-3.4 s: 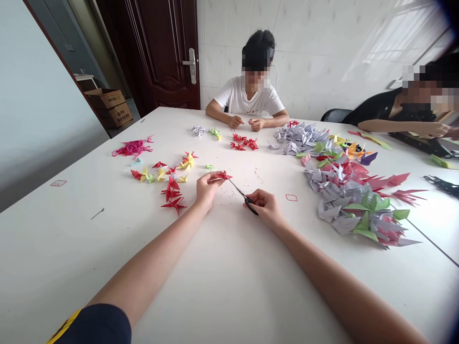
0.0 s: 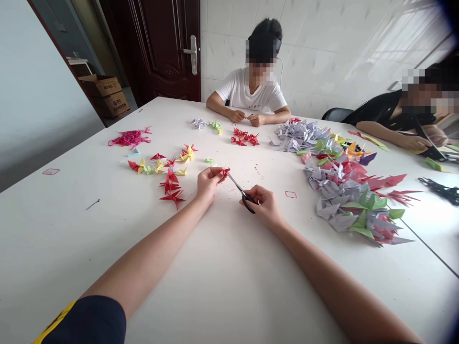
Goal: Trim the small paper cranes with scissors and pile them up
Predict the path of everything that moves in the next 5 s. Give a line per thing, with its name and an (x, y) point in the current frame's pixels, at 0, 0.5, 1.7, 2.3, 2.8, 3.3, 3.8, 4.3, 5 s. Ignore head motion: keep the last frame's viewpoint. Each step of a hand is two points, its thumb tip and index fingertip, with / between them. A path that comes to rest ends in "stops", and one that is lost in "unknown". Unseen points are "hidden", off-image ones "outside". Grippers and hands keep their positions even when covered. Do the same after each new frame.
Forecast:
small red paper crane: (224, 173) (227, 175) (229, 175) (231, 177) (233, 177) (233, 178) (233, 178) (233, 178) (219, 172)
left hand: (227, 173)/(222, 170) (228, 175)/(222, 170) (231, 179)/(221, 179) (231, 182)/(222, 180) (234, 181)/(223, 180) (234, 181)/(223, 181) (235, 182)/(223, 181) (234, 182)/(222, 180) (220, 177)/(213, 171)

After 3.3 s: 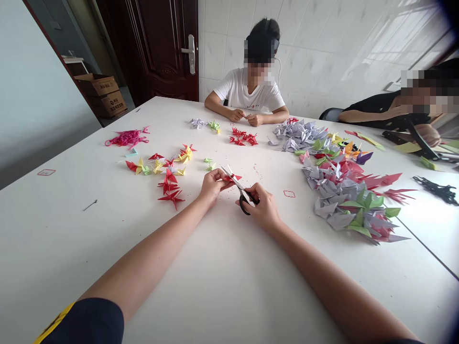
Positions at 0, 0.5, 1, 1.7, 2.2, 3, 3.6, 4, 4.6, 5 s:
black-handled scissors: (242, 190) (242, 190) (242, 190) (240, 193) (240, 193) (240, 193) (240, 193) (239, 192) (250, 184) (241, 190)
small red paper crane: (232, 178) (233, 178) (232, 178) (218, 172) stops
left hand: (233, 181)/(222, 180) (234, 182)/(222, 180) (233, 181)/(221, 180) (219, 176)/(212, 171) (219, 176)/(212, 171) (220, 176)/(211, 171) (220, 176)/(214, 169) (219, 174)/(214, 169) stops
right hand: (239, 201)/(247, 196) (238, 201)/(247, 196) (238, 201)/(247, 195) (244, 204)/(245, 199) (244, 204)/(244, 200) (243, 202)/(243, 197) (245, 203)/(244, 199) (246, 201)/(243, 198) (250, 195)/(252, 193) (243, 200)/(245, 196)

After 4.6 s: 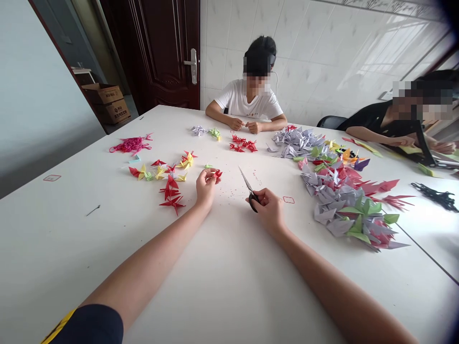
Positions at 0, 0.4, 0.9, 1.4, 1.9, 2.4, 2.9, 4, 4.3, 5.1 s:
black-handled scissors: (250, 190) (241, 196) stops
right hand: (250, 200)/(252, 198) (244, 206)/(245, 202) stops

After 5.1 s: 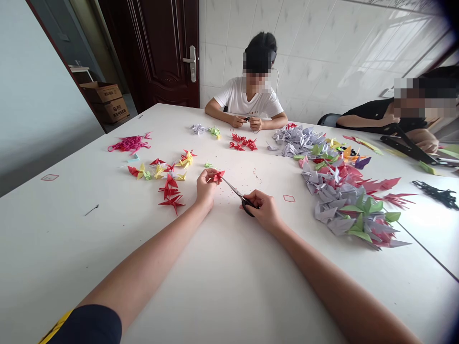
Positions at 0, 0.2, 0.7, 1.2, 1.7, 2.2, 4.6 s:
black-handled scissors: (242, 197) (242, 197) (249, 189) (246, 192) (243, 196) (241, 198) (214, 175)
small red paper crane: (171, 182) (171, 182) (171, 182) (171, 182) (171, 182) (171, 182) (219, 182)
left hand: (220, 179)/(217, 174) (220, 178)/(218, 173) (221, 179)/(219, 174) (217, 183)/(215, 174) (218, 185)/(217, 172) (219, 184)/(218, 171) (226, 174)/(227, 176)
right hand: (244, 205)/(245, 202) (245, 206)/(245, 202) (251, 201)/(250, 198) (248, 202)/(249, 197) (244, 204)/(245, 200) (243, 206)/(245, 203) (224, 183)/(218, 177)

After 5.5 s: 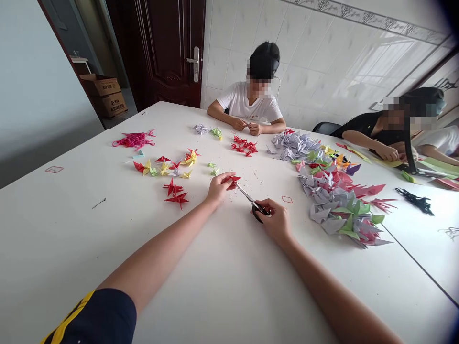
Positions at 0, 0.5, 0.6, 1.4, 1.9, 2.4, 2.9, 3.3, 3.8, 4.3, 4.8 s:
small red paper crane: (233, 181) (236, 178) (236, 179) (236, 180) (238, 181) (238, 180) (239, 181) (242, 183) (241, 182) (244, 184) (244, 185)
left hand: (235, 179)/(236, 174) (236, 178)/(234, 176) (236, 178)/(234, 176) (235, 179)/(234, 177) (238, 179)/(235, 178) (238, 180)/(238, 178) (238, 180)/(239, 179) (241, 183)/(241, 182) (242, 184)/(241, 181) stops

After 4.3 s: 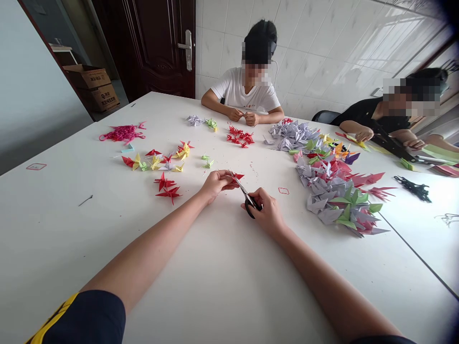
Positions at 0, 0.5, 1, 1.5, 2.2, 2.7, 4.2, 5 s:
small red paper crane: (237, 177) (237, 177) (238, 179) (239, 180) (240, 180) (235, 176) (228, 170) (227, 171)
left hand: (238, 179)/(237, 177) (238, 178)/(237, 176) (240, 180)/(240, 179) (240, 180)/(241, 181) (241, 181)/(241, 181) (237, 176)/(236, 175) (228, 172)/(227, 169) (228, 172)/(227, 169)

